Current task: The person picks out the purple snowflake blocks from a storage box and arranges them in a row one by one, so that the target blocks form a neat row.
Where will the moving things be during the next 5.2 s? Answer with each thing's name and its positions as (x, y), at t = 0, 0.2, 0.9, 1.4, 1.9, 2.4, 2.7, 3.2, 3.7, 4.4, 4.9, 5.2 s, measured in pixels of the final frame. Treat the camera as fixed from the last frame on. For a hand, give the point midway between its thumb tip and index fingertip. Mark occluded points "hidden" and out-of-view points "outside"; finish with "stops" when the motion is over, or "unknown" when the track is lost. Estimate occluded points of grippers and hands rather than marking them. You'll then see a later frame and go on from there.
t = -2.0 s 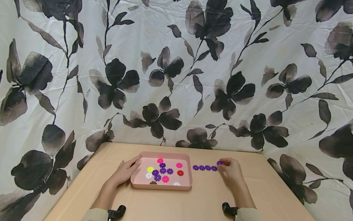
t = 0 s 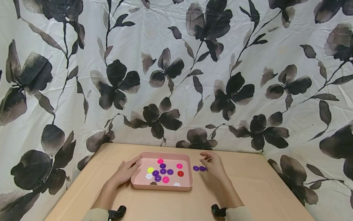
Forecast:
purple snowflake block: (170, 172) (170, 172) (170, 172) (170, 172) (170, 173) (170, 173) (171, 173) (172, 167) (187, 162) (206, 157) (216, 160) (219, 163)
right hand: (199, 158) (191, 160) (171, 167) (167, 172) (168, 175) (168, 174) (168, 175) (170, 168) (185, 162) (205, 158) (215, 161) (219, 163)

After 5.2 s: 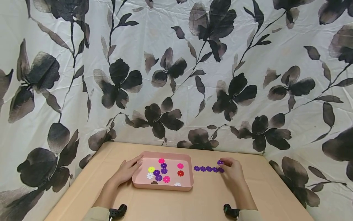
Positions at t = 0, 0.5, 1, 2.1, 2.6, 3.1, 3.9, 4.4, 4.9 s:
purple snowflake block: (220, 163) (224, 166) (227, 168) stops
right hand: (220, 163) (225, 167) (227, 169) (227, 167) (217, 156) (195, 156) (169, 166) (160, 170) (157, 174)

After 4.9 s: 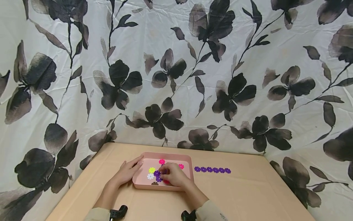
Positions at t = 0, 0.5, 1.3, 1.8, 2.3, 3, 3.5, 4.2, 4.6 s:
purple snowflake block: (159, 179) (159, 177) (159, 177) (161, 175) (161, 176) (167, 168) (185, 163) (209, 159) (216, 159)
right hand: (157, 176) (157, 177) (157, 179) (158, 178) (158, 179) (163, 171) (184, 164) (208, 160) (216, 160)

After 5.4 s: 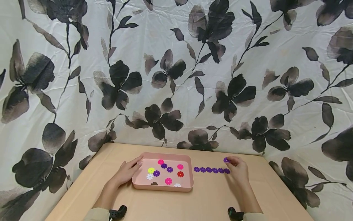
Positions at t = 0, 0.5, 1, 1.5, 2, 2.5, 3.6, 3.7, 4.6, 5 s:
purple snowflake block: (226, 160) (230, 163) (234, 169) (232, 170) (231, 170) (231, 170) (233, 167) stops
right hand: (226, 161) (230, 165) (234, 170) (234, 171) (232, 172) (232, 170) (213, 158) (209, 157) (180, 160) (172, 163)

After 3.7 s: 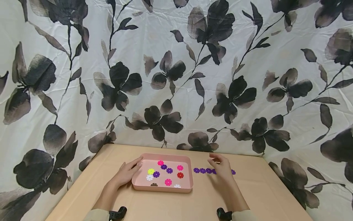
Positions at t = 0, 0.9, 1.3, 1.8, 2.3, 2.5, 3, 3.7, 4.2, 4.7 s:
purple snowflake block: (170, 171) (170, 171) (170, 171) (170, 171) (172, 166) (171, 167) (171, 164) (192, 158) (206, 156) (214, 155)
right hand: (209, 158) (180, 161) (172, 164) (169, 168) (169, 169) (169, 169) (169, 165) (191, 158) (206, 157) (215, 156)

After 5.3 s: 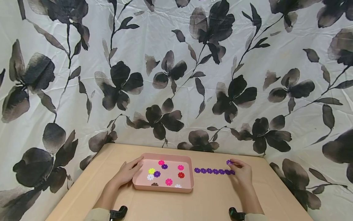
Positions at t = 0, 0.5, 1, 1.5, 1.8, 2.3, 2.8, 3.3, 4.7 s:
purple snowflake block: (229, 162) (238, 166) (239, 170) (240, 171) (239, 172) (239, 172) (240, 172) hidden (240, 175)
right hand: (230, 163) (239, 167) (240, 171) (241, 172) (241, 173) (241, 174) (241, 173) (227, 160) (167, 167)

